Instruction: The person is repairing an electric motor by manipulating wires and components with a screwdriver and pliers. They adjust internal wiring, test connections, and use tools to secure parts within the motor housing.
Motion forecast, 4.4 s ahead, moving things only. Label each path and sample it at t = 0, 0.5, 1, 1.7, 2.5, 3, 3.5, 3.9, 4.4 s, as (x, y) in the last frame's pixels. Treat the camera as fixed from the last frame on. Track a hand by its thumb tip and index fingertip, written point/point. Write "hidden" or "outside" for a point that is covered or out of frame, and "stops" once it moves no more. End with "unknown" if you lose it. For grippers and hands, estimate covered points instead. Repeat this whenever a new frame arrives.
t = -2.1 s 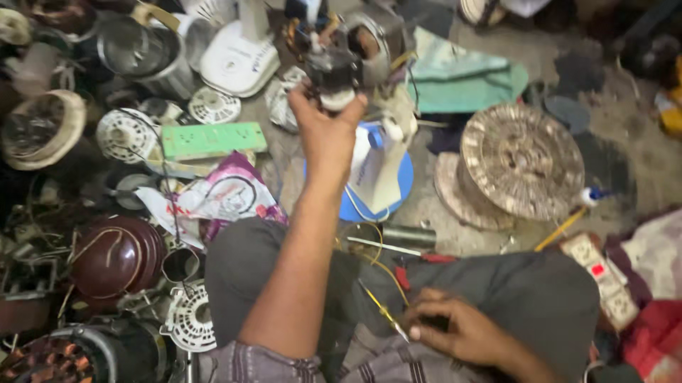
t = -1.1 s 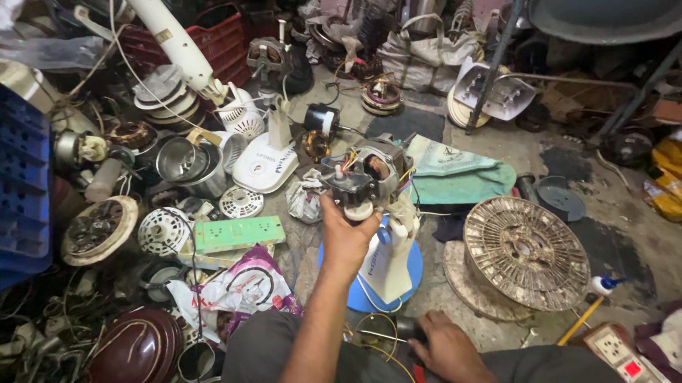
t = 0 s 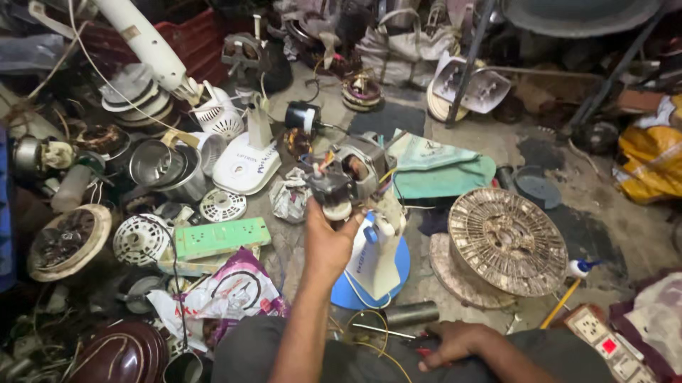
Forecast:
table fan motor on white and blue stand: (346, 179) (349, 181) (350, 180) (344, 168) (347, 165) (354, 169) (377, 187) (391, 171) (376, 177)
yellow tester screwdriver: hidden hidden hidden hidden hidden outside outside (447, 344) (478, 216)
red-handled pliers: (424, 345) (447, 353) (396, 221) (417, 297) (434, 356) (434, 356) (434, 356) (434, 356) hidden
left hand: (364, 213)/(338, 189) (367, 217)/(341, 190) (367, 215)/(345, 197) (334, 198)/(305, 165) (320, 166)/(311, 156) (337, 170)/(319, 163) (378, 158)/(343, 133) (401, 160)/(382, 150) (403, 138)/(385, 143)
right hand: (429, 369)/(430, 336) (449, 371)/(446, 338) (407, 254)/(409, 189) (410, 339)/(418, 298) (374, 188)/(380, 177) (455, 312)/(452, 304) outside outside/(405, 365) (471, 222)/(474, 199)

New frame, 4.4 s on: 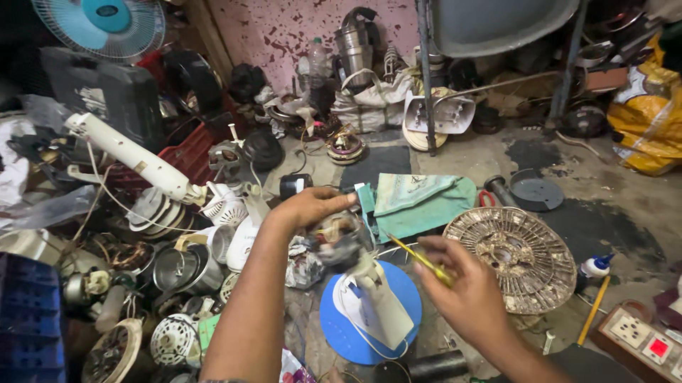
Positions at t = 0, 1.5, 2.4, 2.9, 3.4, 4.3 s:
table fan motor on white and blue stand: (341, 240) (360, 237) (370, 239) (357, 240) (344, 241) (360, 249)
yellow tester screwdriver: (424, 262) hidden (383, 215) (392, 208) (386, 215) (375, 226)
right hand: (421, 268)/(422, 244) (390, 223)/(374, 206) (386, 213)/(388, 213) (405, 210)/(395, 212) (367, 216)/(371, 225) (385, 222)/(382, 221)

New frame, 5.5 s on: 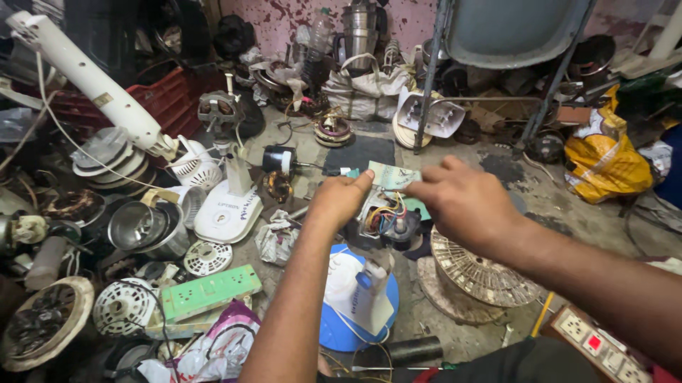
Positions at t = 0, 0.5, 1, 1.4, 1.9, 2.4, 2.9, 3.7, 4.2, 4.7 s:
yellow tester screwdriver: hidden (431, 203) (399, 262) (395, 265) (394, 264) (399, 264) (394, 267) stops
right hand: (430, 197)/(413, 192) (426, 212)/(420, 198) (409, 273)/(401, 263) (408, 274)/(398, 269) (400, 280)/(404, 269) (406, 277)/(417, 272) (403, 275)/(403, 274) (406, 276)/(403, 282) (404, 274)/(398, 284) (397, 275)/(392, 279)

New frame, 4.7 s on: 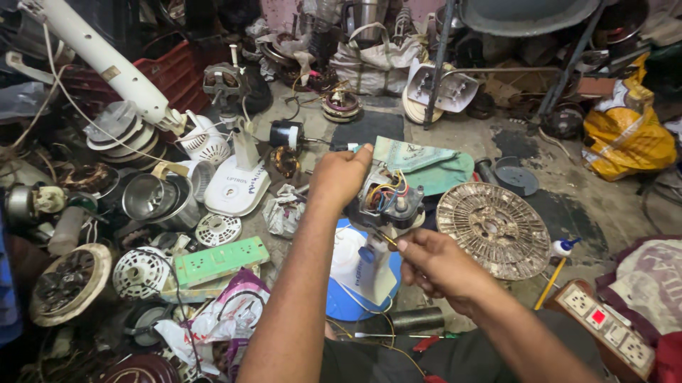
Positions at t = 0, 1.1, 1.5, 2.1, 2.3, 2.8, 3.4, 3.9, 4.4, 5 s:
table fan motor on white and blue stand: (389, 199) (351, 217) (349, 218) (346, 221) (345, 220) (350, 223) (350, 221) (350, 224) (349, 219) (347, 202)
yellow tester screwdriver: (392, 242) (428, 220) (422, 193) (413, 209) (434, 208) (416, 214) (410, 227) (419, 206) (406, 227) (408, 213)
left hand: (369, 146)/(363, 164) (377, 174)/(382, 181) (378, 179)/(379, 185) (375, 179)/(372, 184) (374, 181)/(372, 185) (374, 184)/(373, 186) (375, 182)/(372, 184) (372, 185)/(371, 183) (371, 182)/(370, 183) (368, 159)/(369, 169)
right hand: (398, 246)/(394, 250) (434, 234)/(436, 218) (423, 206)/(420, 185) (424, 223)/(426, 206) (421, 213)/(427, 197) (404, 206)/(406, 196) (398, 223)/(396, 210) (402, 198)/(401, 198) (400, 230)/(397, 212) (399, 216)/(393, 202)

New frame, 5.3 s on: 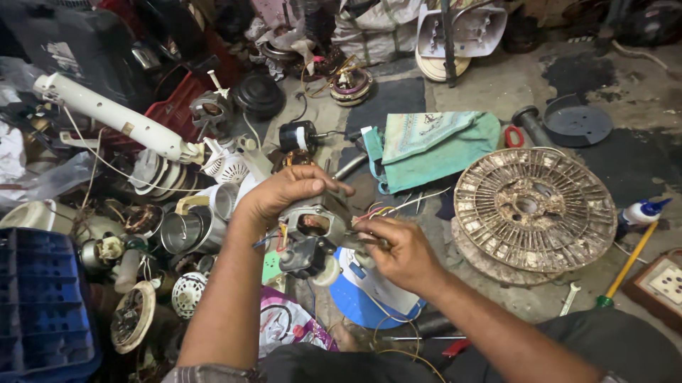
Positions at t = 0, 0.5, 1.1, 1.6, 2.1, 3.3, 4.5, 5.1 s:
table fan motor on white and blue stand: (313, 234) (317, 233) (311, 221) (302, 216) (309, 215) (313, 219) (321, 219) (336, 227)
yellow tester screwdriver: (375, 240) (382, 225) (386, 227) (371, 249) (364, 271) (355, 248) (462, 240) (440, 228)
left hand: (320, 186)/(333, 191) (321, 183)/(334, 189) (314, 168)/(314, 168) (308, 254)/(267, 196) (306, 256)/(280, 197) (311, 256)/(284, 194) (333, 217)/(295, 189) (327, 184)/(338, 176)
right hand: (365, 240)/(357, 228) (359, 224)/(360, 223) (368, 230)/(368, 219) (363, 255)/(355, 231) (363, 280)/(354, 255) (357, 258)/(354, 236) (444, 243)/(447, 227) (374, 203)/(375, 183)

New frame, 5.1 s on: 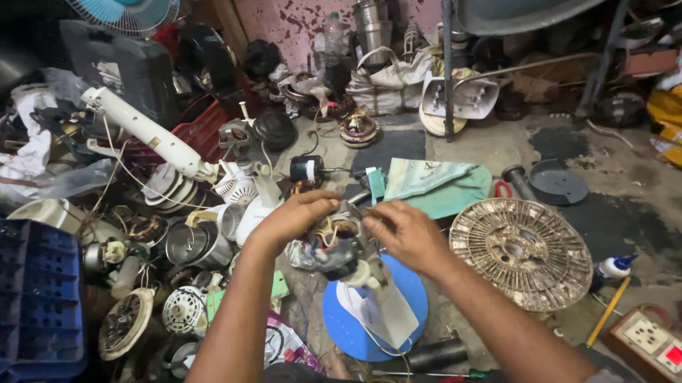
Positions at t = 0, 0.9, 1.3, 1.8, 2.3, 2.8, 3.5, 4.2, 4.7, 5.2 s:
table fan motor on white and blue stand: (336, 243) (357, 233) (359, 234) (364, 226) (359, 227) (366, 223) (350, 227) stops
yellow tester screwdriver: (428, 254) (389, 219) (386, 217) (382, 199) (411, 209) (388, 196) (382, 198) (379, 198) (385, 202) (379, 197)
left hand: (333, 203)/(341, 198) (334, 202)/(348, 197) (334, 201)/(348, 198) (333, 202)/(344, 195) (329, 201)/(337, 190) (335, 205)/(344, 194) (316, 206)/(334, 191) stops
right hand: (372, 225)/(373, 208) (382, 228)/(377, 207) (385, 228)/(378, 209) (386, 202)/(388, 200) (392, 204)/(399, 210) (382, 206)/(389, 193) (393, 206)/(388, 194) (390, 209)/(389, 194) (391, 204)/(390, 194) (381, 193)/(384, 194)

